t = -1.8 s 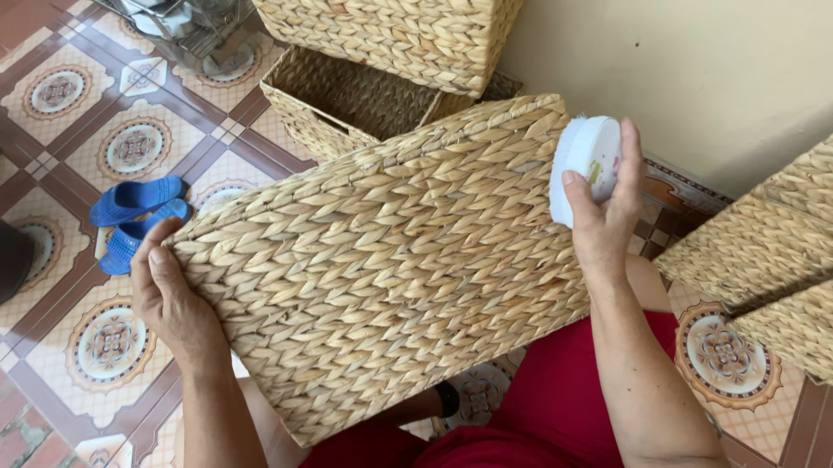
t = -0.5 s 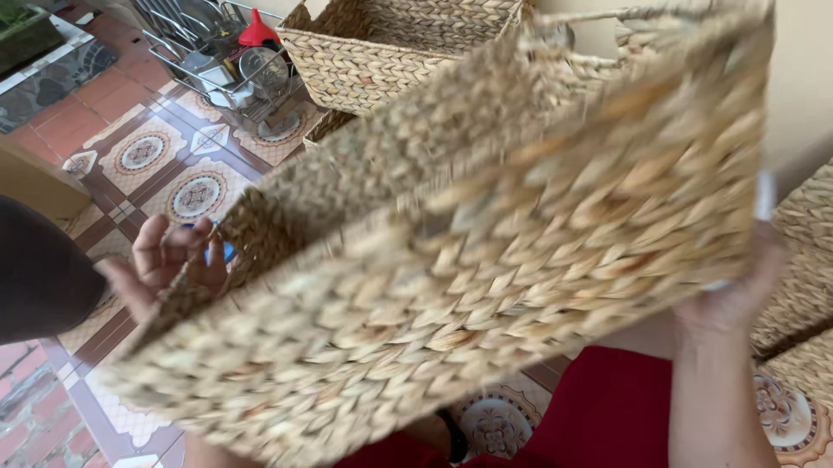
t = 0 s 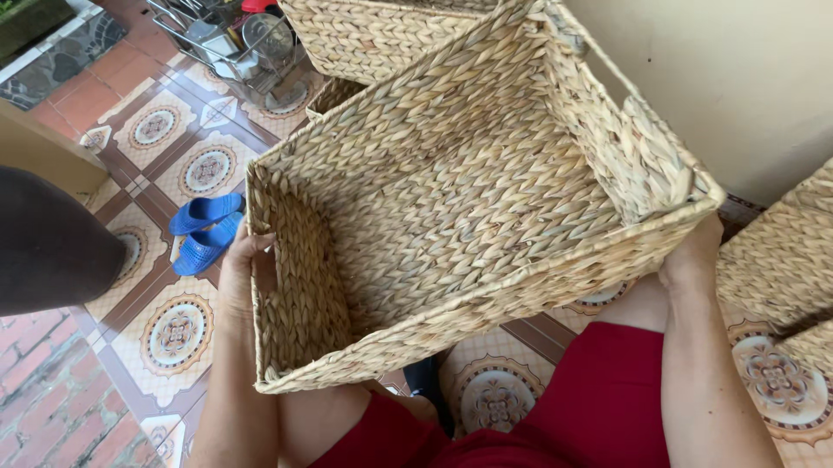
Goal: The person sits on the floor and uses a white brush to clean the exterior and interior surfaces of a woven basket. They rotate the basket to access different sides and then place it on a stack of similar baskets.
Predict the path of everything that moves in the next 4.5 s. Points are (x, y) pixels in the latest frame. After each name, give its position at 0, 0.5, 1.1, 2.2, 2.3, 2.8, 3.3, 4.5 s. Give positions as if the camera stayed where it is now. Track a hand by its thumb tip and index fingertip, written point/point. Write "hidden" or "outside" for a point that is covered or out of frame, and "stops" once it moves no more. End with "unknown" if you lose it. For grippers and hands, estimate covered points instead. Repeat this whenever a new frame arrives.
rectangular woven basket: (462, 208) (429, 224) (434, 223) (420, 209) (412, 210) (415, 218) (411, 219) (423, 224)
white scrub brush: (720, 184) (668, 191) (659, 180) (469, 262) (528, 255) (366, 303) (503, 275) (512, 270)
left hand: (265, 239)/(272, 209) (256, 272)/(215, 203) (285, 259)/(242, 210) (293, 266)/(257, 222) (292, 264)/(255, 221) (293, 266)/(260, 222) stops
right hand: (684, 192)/(669, 182) (689, 174)/(666, 170) (645, 188)/(682, 157) (473, 278)/(466, 251) (511, 265)/(509, 240) (363, 310)/(358, 283) (489, 280)/(490, 268) (508, 278)/(514, 265)

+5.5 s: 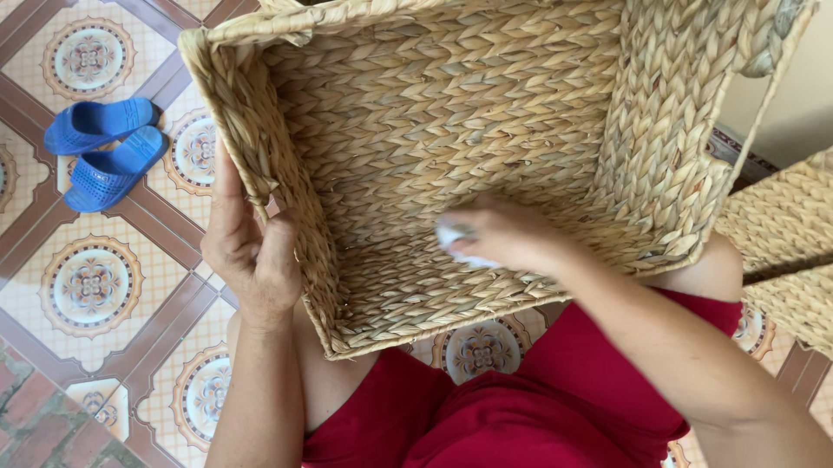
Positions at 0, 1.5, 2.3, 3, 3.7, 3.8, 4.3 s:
white scrub brush: (461, 242) (497, 229) (495, 216) (576, 40) (503, 60) (505, 69) (347, 92)
left hand: (280, 206)/(229, 138) (284, 205)/(233, 141) (279, 212)/(227, 134) (274, 209)/(224, 132) (275, 220)/(223, 143) stops
right hand: (453, 249)/(438, 230) (489, 258)/(493, 225) (496, 241)/(490, 215) (546, 78)/(588, 10) (484, 94)/(512, 30) (480, 100)/(508, 34) (358, 133)/(353, 58)

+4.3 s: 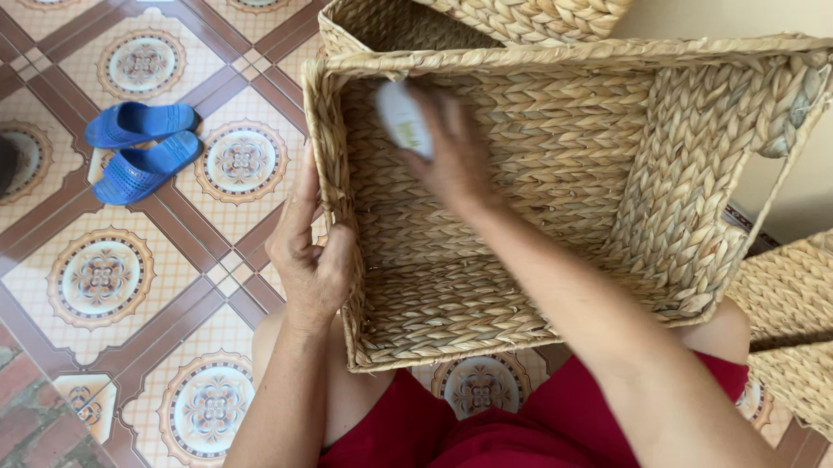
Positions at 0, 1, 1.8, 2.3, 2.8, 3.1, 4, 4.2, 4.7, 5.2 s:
white scrub brush: (405, 120) (480, 169) (605, 159) (623, 134) (630, 113) (516, 147) (542, 179) (602, 178) (602, 185) (402, 191)
left hand: (333, 225)/(309, 148) (337, 218)/(310, 148) (336, 218)/(309, 147) (343, 219)/(318, 144) (345, 220)/(317, 140) (344, 211)/(316, 144) (342, 213)/(315, 140) (345, 212)/(320, 141) (338, 214)/(314, 145) (340, 219)/(316, 146)
right hand: (405, 158)/(418, 92) (475, 205)/(496, 146) (574, 174)/(629, 132) (600, 136)/(660, 112) (599, 117)/(662, 90) (502, 170)/(545, 115) (538, 214)/(548, 152) (579, 210)/(614, 147) (581, 202)/(629, 140) (405, 226)/(412, 152)

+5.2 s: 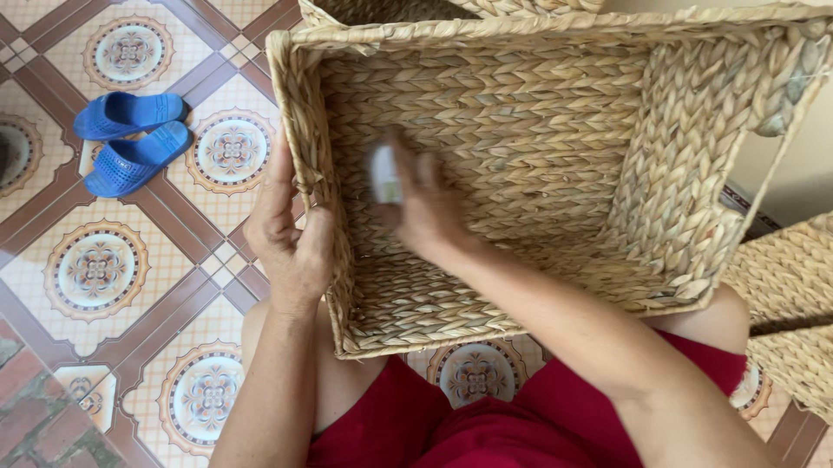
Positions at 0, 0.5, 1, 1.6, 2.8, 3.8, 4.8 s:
white scrub brush: (385, 174) (514, 166) (399, 217) (390, 212) (541, 191) (392, 248) (651, 131)
left hand: (314, 203)/(283, 126) (307, 206)/(277, 131) (308, 205)/(278, 132) (315, 201)/(286, 129) (316, 192)/(280, 123) (311, 210)/(280, 125) (343, 285)/(316, 213)
right hand: (389, 211)/(393, 134) (486, 198)/(514, 126) (397, 255)/(408, 187) (388, 242)/(406, 178) (532, 218)/(557, 162) (426, 251)/(377, 234) (613, 154)/(704, 103)

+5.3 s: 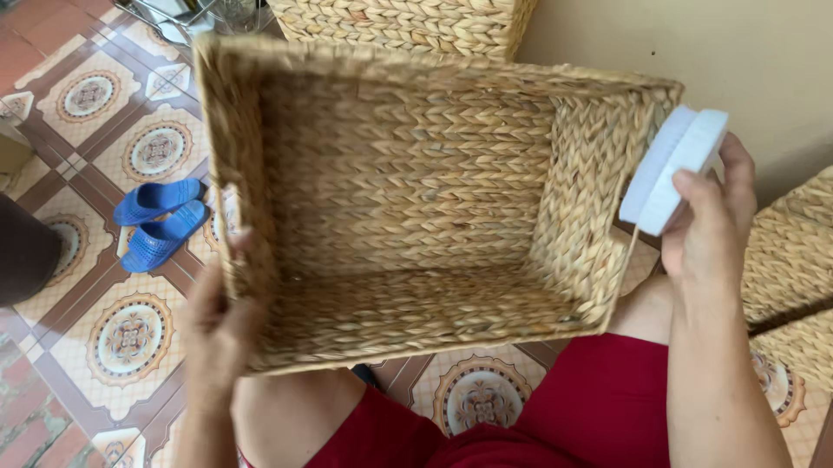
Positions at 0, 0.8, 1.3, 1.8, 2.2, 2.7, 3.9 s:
rectangular woven basket: (423, 208) (445, 151) (449, 158) (436, 170) (430, 175) (426, 171) (429, 181)
white scrub brush: (673, 170) (562, 332) (568, 329) (396, 253) (490, 230) (444, 254) (399, 318)
right hand: (682, 178)/(714, 131) (583, 336)/(579, 302) (580, 334)/(580, 294) (401, 280)/(407, 244) (478, 250)/(486, 218) (441, 274)/(450, 248) (403, 346)/(403, 293)

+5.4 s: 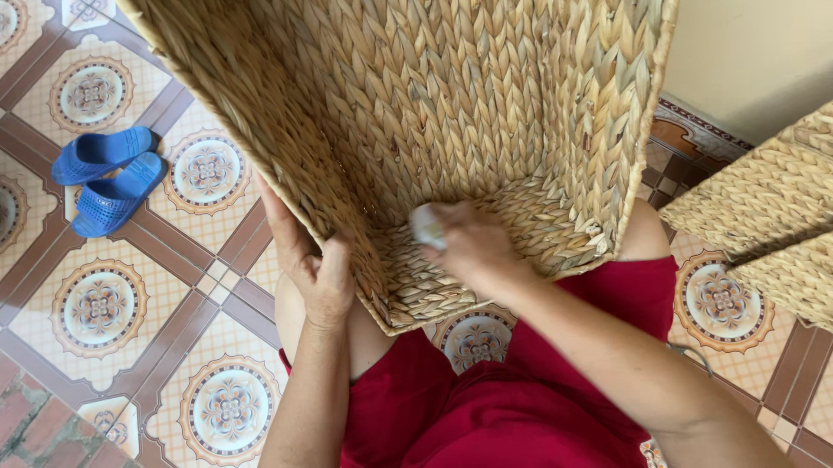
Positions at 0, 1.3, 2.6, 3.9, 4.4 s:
rectangular woven basket: (436, 124) (467, 119) (421, 151) stops
white scrub brush: (429, 227) (566, 270) (512, 291) (424, 217) (500, 194)
left hand: (341, 236)/(264, 176) (256, 212)/(241, 137) (260, 236)/(207, 179) (264, 235)/(208, 164) (267, 235)/(214, 165)
right hand: (426, 253)/(428, 215) (589, 267)/(592, 195) (538, 276)/(499, 278) (429, 226)/(428, 214) (493, 208)/(492, 190)

